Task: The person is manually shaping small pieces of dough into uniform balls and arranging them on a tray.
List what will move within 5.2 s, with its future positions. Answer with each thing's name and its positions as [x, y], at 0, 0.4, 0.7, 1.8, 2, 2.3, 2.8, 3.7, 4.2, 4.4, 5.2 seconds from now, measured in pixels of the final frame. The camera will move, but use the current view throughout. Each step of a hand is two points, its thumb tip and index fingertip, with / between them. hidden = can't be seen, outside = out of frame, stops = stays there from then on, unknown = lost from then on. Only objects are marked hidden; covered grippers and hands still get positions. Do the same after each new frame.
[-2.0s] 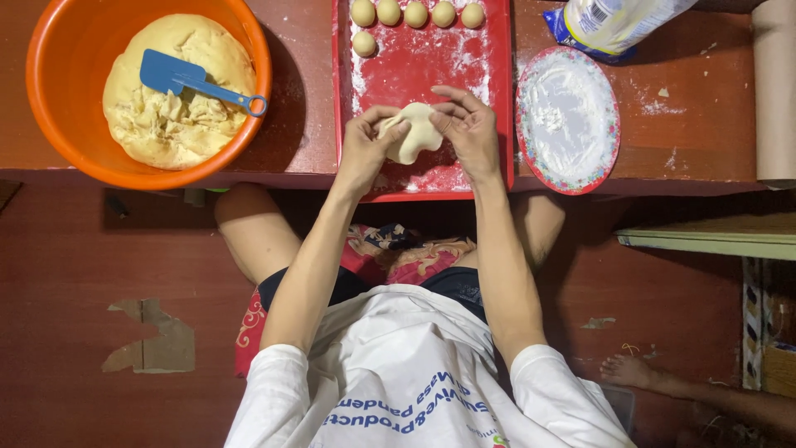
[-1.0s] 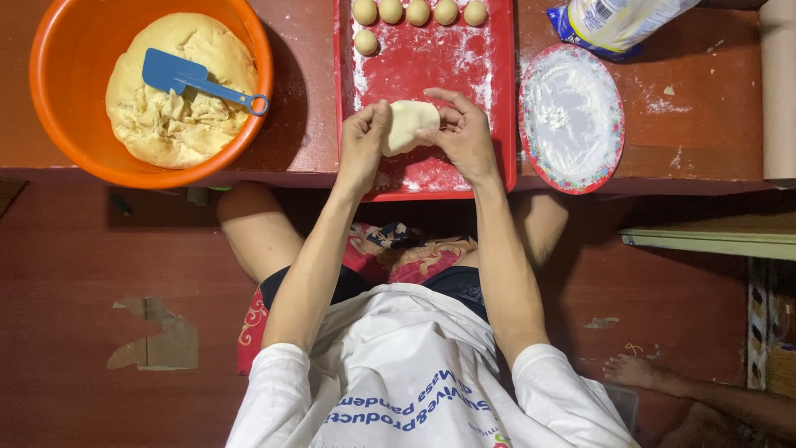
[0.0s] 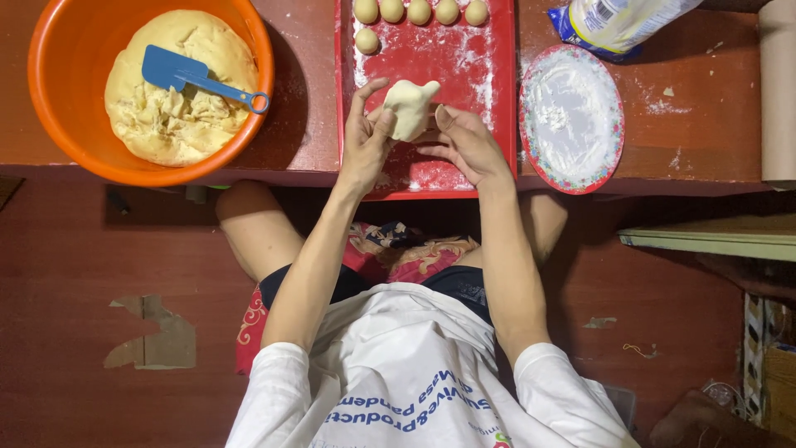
small pale yellow dough piece: [408, 108] [422, 121] [425, 115] [411, 127] [404, 121] [404, 129] [403, 140] [399, 143] [394, 145] [395, 142] [401, 131]
left hand: [392, 113]/[385, 80] [414, 127]/[411, 97] [408, 122]/[407, 96] [337, 105]/[414, 88] [327, 101]/[409, 63] [322, 109]/[412, 78] [332, 120]/[415, 96] [322, 118]/[418, 75] [321, 121]/[406, 78] [319, 121]/[403, 76] [332, 122]/[400, 65]
right hand: [442, 113]/[421, 111] [444, 108]/[440, 103] [457, 97]/[446, 98] [407, 87]/[402, 87] [449, 78]/[448, 60] [401, 173]/[397, 153] [402, 176]/[402, 160] [406, 182]/[408, 178] [381, 241]/[381, 185] [386, 228]/[382, 184] [426, 160]/[439, 116]

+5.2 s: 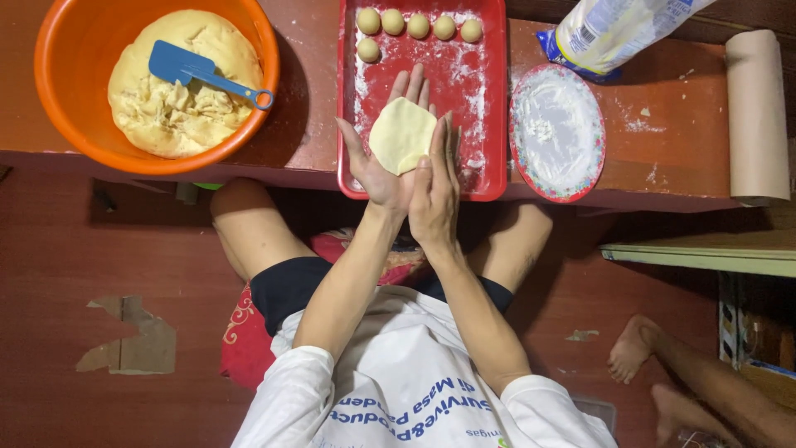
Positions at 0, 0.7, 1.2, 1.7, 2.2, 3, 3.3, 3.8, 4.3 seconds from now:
small pale yellow dough piece: [403, 136] [408, 152] [410, 160] [401, 164] [427, 196] [415, 198] [396, 172] [378, 160] [389, 160]
left hand: [338, 123]/[404, 74] [330, 121]/[435, 93] [340, 126]/[433, 98] [338, 128]/[439, 112] [379, 137]/[465, 166] [356, 131]/[453, 153] [333, 151]/[409, 112] [332, 168]/[382, 101] [322, 154]/[382, 94]
right hand: [425, 164]/[439, 124] [434, 153]/[460, 101] [434, 153]/[437, 123] [412, 182]/[411, 140] [435, 185]/[415, 165] [428, 217]/[399, 167] [402, 185]/[409, 124] [362, 173]/[393, 177] [377, 158]/[397, 146]

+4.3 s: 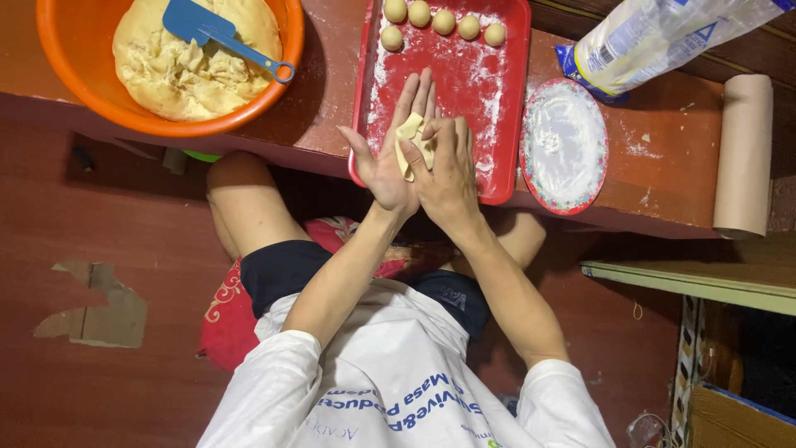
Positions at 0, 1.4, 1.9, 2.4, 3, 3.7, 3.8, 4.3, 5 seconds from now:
small pale yellow dough piece: [413, 146] [414, 146] [421, 164] [425, 161] [426, 161] [421, 159] [421, 163] [427, 174] [421, 157]
left hand: [343, 132]/[413, 79] [338, 129]/[423, 84] [339, 129]/[436, 104] [347, 128]/[444, 103] [352, 128]/[448, 110] [347, 119]/[452, 96] [350, 119]/[448, 96] [362, 122]/[463, 126] [353, 123]/[436, 91]
right hand: [405, 142]/[426, 132] [409, 175]/[402, 162] [426, 197]/[424, 187] [425, 185]/[422, 178] [422, 189]/[412, 187] [422, 203]/[403, 172] [418, 199]/[401, 172] [434, 199]/[431, 191] [440, 159]/[458, 125]

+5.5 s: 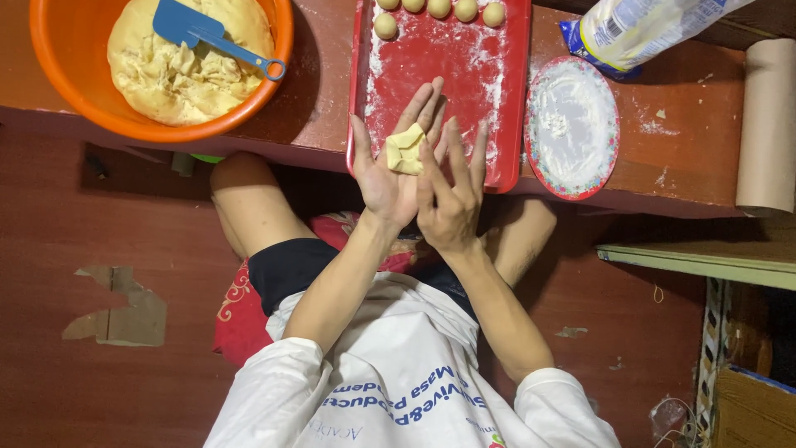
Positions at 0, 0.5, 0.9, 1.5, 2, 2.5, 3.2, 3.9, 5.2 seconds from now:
small pale yellow dough piece: [405, 151] [423, 173] [417, 170] [410, 164] [429, 185] [417, 175] [415, 158] [416, 166] [418, 172]
left hand: [346, 118]/[428, 86] [349, 127]/[461, 113] [355, 129]/[450, 118] [360, 121]/[445, 117] [386, 125]/[456, 171] [359, 118]/[457, 131] [334, 139]/[417, 94] [349, 131]/[432, 101] [350, 130]/[448, 107]
right hand: [418, 168]/[417, 141] [438, 154]/[435, 117] [424, 161]/[424, 147] [403, 193]/[409, 159] [427, 162]/[411, 138] [415, 198]/[401, 159] [397, 169]/[422, 170] [400, 175]/[439, 154] [412, 177]/[447, 150]

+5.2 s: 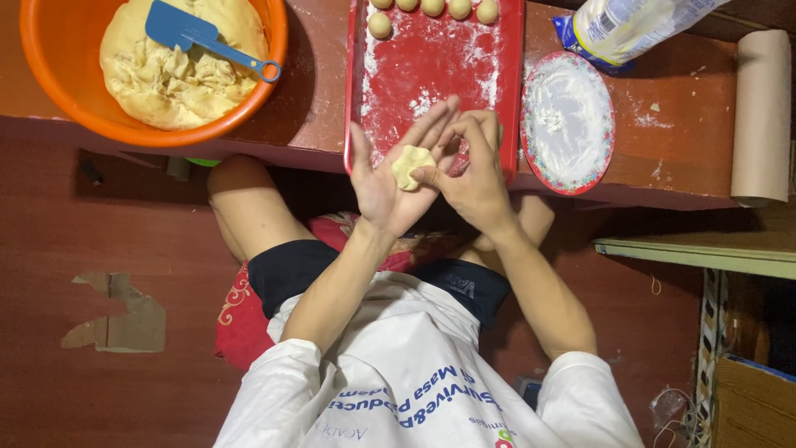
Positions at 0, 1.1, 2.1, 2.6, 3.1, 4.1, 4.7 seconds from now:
small pale yellow dough piece: [413, 168] [404, 167] [414, 172] [421, 196] [412, 185] [405, 176] [406, 158]
left hand: [344, 126]/[442, 103] [342, 125]/[425, 95] [369, 118]/[443, 116] [372, 125]/[462, 150] [344, 134]/[433, 126] [318, 157]/[407, 93] [330, 132]/[417, 96]
right hand: [407, 173]/[442, 145] [409, 192]/[402, 166] [412, 194]/[408, 154] [419, 191]/[408, 171] [411, 210]/[394, 169] [396, 172]/[435, 167] [388, 175]/[419, 164]

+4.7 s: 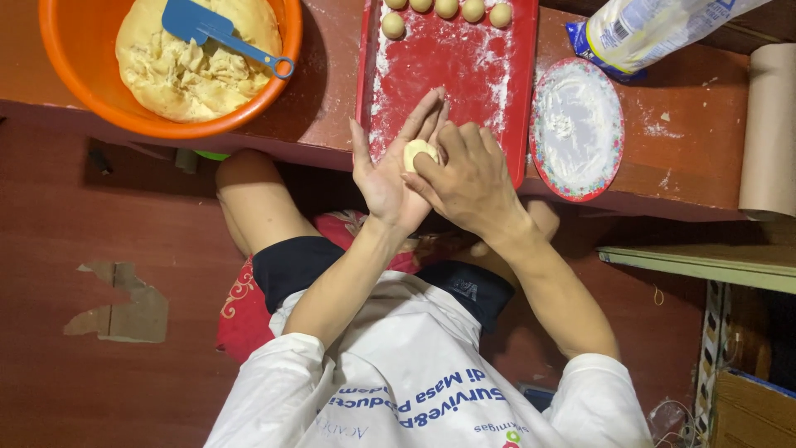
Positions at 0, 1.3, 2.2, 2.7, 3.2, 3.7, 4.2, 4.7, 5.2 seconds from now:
small pale yellow dough piece: [419, 157] [425, 165] [423, 174] [430, 174] [417, 165] [417, 169] [421, 170] [419, 167] [424, 171]
left hand: [345, 128]/[432, 95] [391, 117]/[464, 108] [415, 125]/[467, 121] [411, 132]/[462, 117] [355, 156]/[423, 91] [350, 158]/[436, 96] [339, 141]/[447, 99] [357, 126]/[444, 104] [389, 126]/[445, 101]
right hand: [401, 173]/[432, 163] [413, 182]/[438, 149] [427, 191]/[428, 184] [430, 182]/[469, 158] [402, 180]/[427, 169] [414, 169]/[455, 194] [421, 164]/[412, 131] [414, 179]/[414, 160] [421, 174]/[425, 135]

